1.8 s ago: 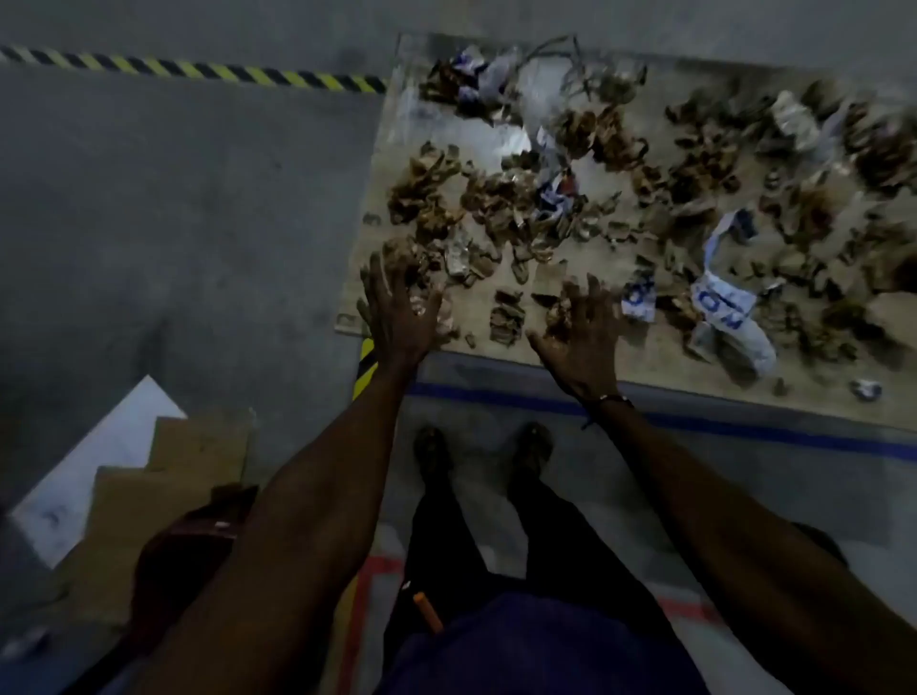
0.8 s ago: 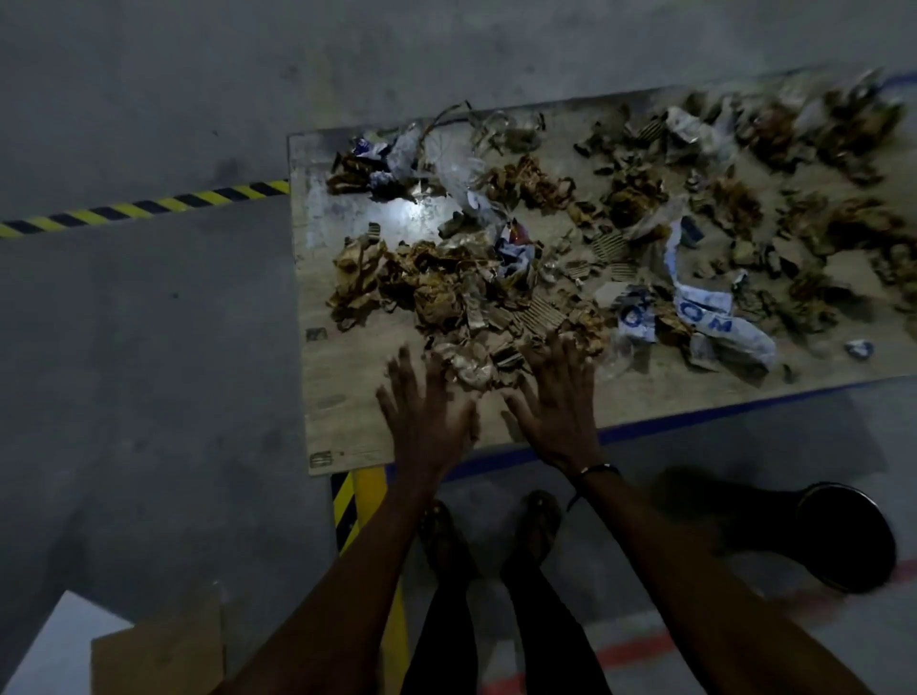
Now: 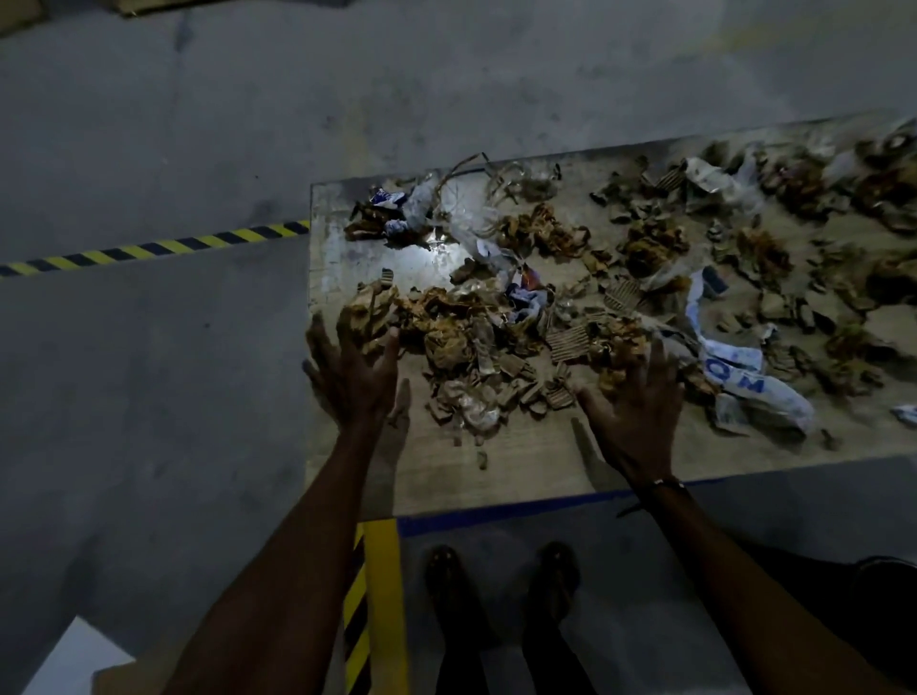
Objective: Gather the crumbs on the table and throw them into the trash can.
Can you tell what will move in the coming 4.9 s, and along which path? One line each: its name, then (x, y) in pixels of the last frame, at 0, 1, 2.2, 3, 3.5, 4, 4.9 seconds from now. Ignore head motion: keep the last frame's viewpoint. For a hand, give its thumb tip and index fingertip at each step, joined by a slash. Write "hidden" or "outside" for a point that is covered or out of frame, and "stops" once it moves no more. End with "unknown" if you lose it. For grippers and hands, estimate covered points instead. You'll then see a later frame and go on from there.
pile of cardboard and plastic scraps: (587, 294) (568, 287) (579, 280) (602, 278) (614, 284) (627, 282) (642, 279)
left hand: (391, 333)/(348, 313) (437, 327)/(417, 313) (461, 269)/(450, 241) (508, 343)/(482, 303) (435, 416)/(397, 375) (496, 361)/(458, 320) (501, 270)/(475, 249)
right hand: (580, 391)/(636, 338) (569, 371)/(614, 341) (510, 328)/(555, 295) (518, 383)/(547, 351) (460, 463)/(495, 415) (571, 392)/(627, 352) (744, 367)/(785, 366)

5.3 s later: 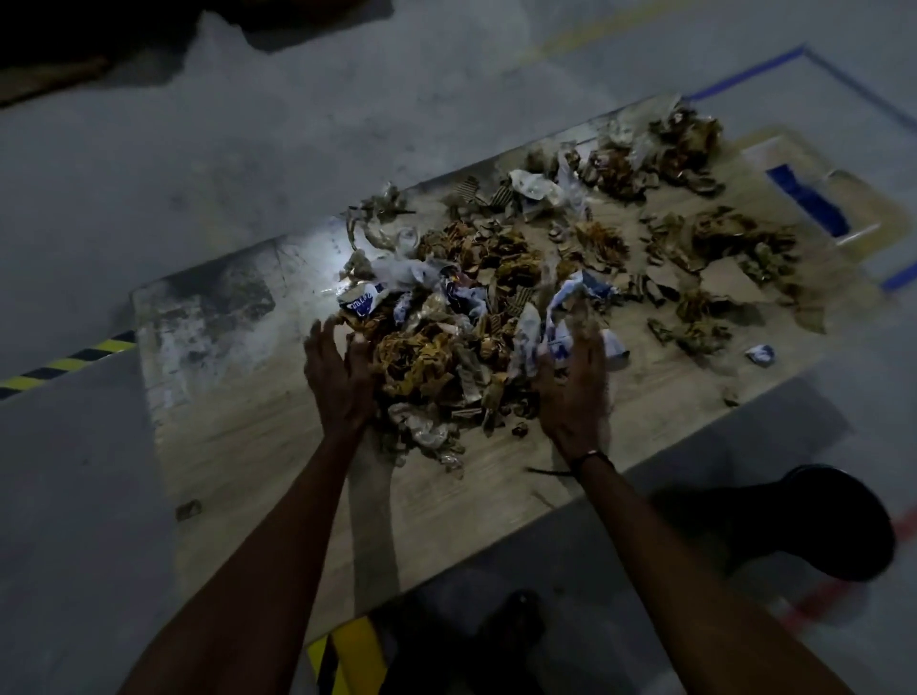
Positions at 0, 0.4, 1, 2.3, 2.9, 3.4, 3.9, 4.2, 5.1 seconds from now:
pile of cardboard and plastic scraps: (487, 308) (474, 298) (468, 292) (502, 255) (557, 262) (589, 278) (591, 270) (601, 259) (549, 261)
left hand: (355, 338)/(329, 320) (386, 300)/(374, 285) (397, 216)/(390, 207) (613, 251)/(602, 229) (654, 298)/(627, 280) (705, 349)/(663, 330) (791, 356)/(702, 349) (759, 322)/(701, 338) (665, 284)/(636, 263)
right hand: (544, 348)/(573, 321) (533, 324)/(569, 297) (524, 263)/(552, 251) (690, 232)/(706, 221) (788, 234)/(795, 212) (749, 272)/(743, 240) (778, 328)/(760, 267) (743, 311)/(712, 262) (687, 252)/(656, 225)

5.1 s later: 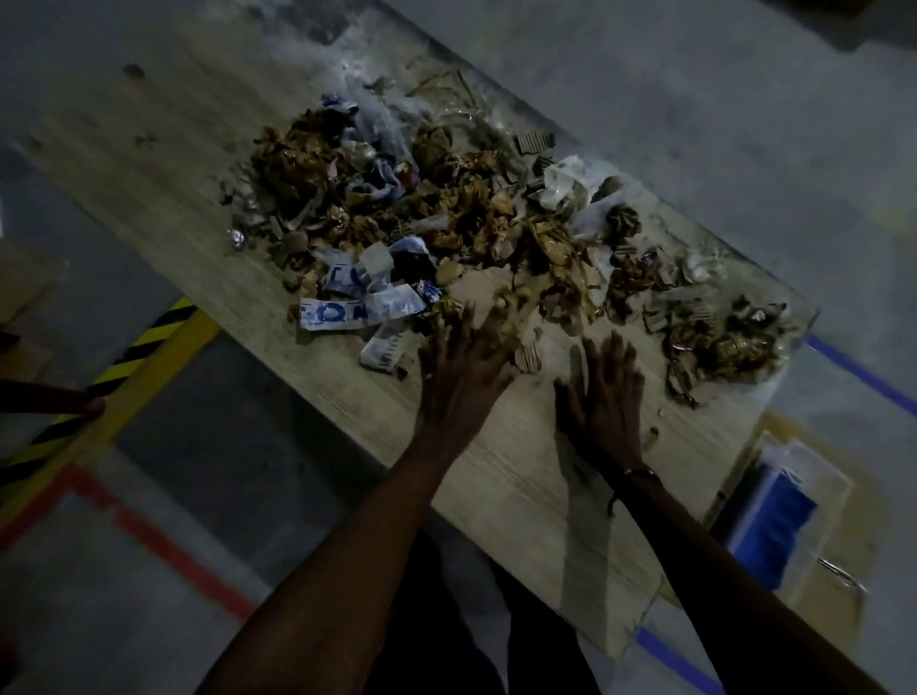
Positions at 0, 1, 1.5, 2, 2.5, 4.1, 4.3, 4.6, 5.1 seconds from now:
pile of cardboard and plastic scraps: (451, 222) (453, 222) (458, 232) (439, 224) (438, 227) hidden (453, 248) (459, 253) (469, 262)
left hand: (513, 369)/(517, 325) (563, 373)/(549, 339) (624, 410)/(582, 360) (595, 357)/(543, 305) (543, 385)/(510, 336) unknown
right hand: (565, 379)/(588, 339) (729, 313)/(750, 291) (700, 310)/(726, 279) (620, 271)/(638, 241) (664, 252)/(681, 230) unknown

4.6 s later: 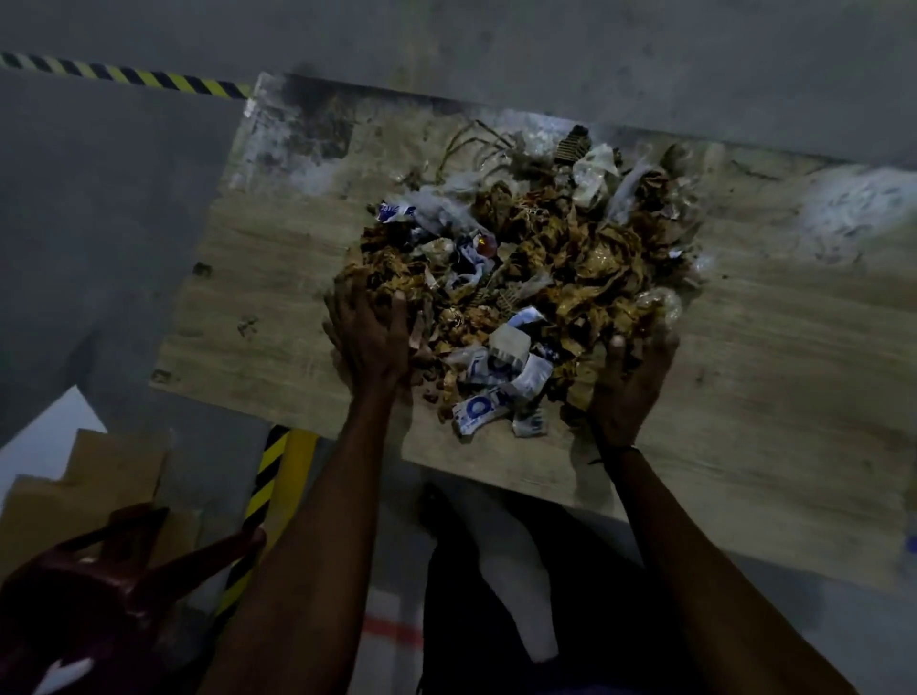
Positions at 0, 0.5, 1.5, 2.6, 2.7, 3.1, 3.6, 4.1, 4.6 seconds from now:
pile of cardboard and plastic scraps: (523, 272) (527, 274) (522, 226) stops
handful of scraps with printed white wrapper: hidden hidden (493, 334) (567, 407) (657, 515) outside outside outside outside
left hand: (400, 294)/(366, 277) (412, 305)/(401, 279) (485, 320)/(488, 314) (557, 397)/(578, 379) (644, 519)/(670, 484) outside outside outside outside/(749, 690)
right hand: (623, 338)/(659, 326) (574, 341)/(609, 326) (499, 327)/(500, 317) (580, 436)/(607, 392) (681, 577)/(707, 514) outside outside outside outside/(749, 692)

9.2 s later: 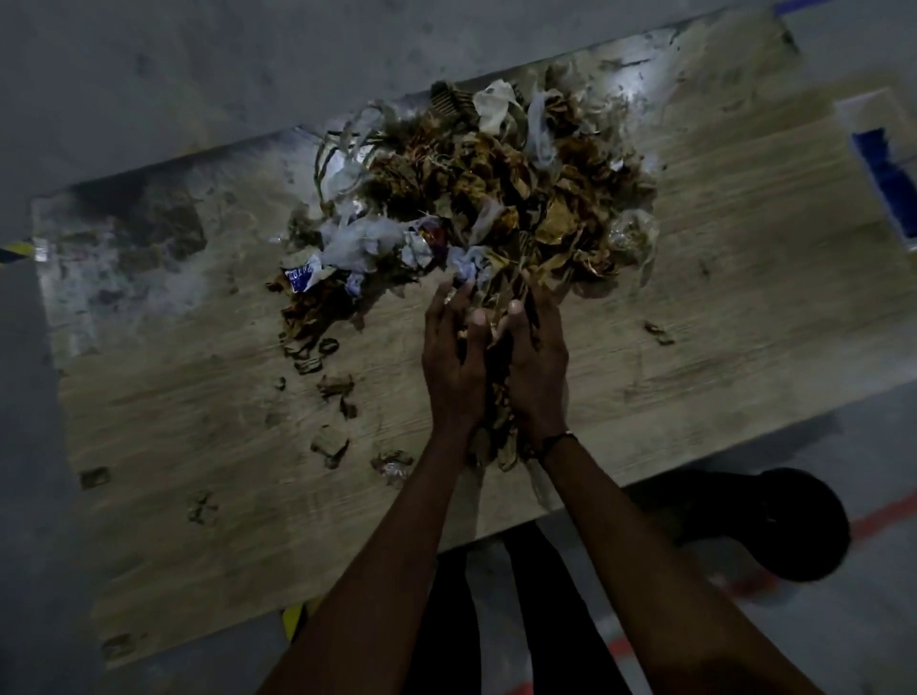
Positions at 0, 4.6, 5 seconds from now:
handful of brown cardboard scraps: (496, 337) (812, 512) (819, 540)
left hand: (475, 312)/(465, 280) (818, 516)/(806, 501) (839, 530)/(840, 524)
right hand: (514, 302)/(526, 271) (828, 524)/(828, 515) (877, 551)/(872, 534)

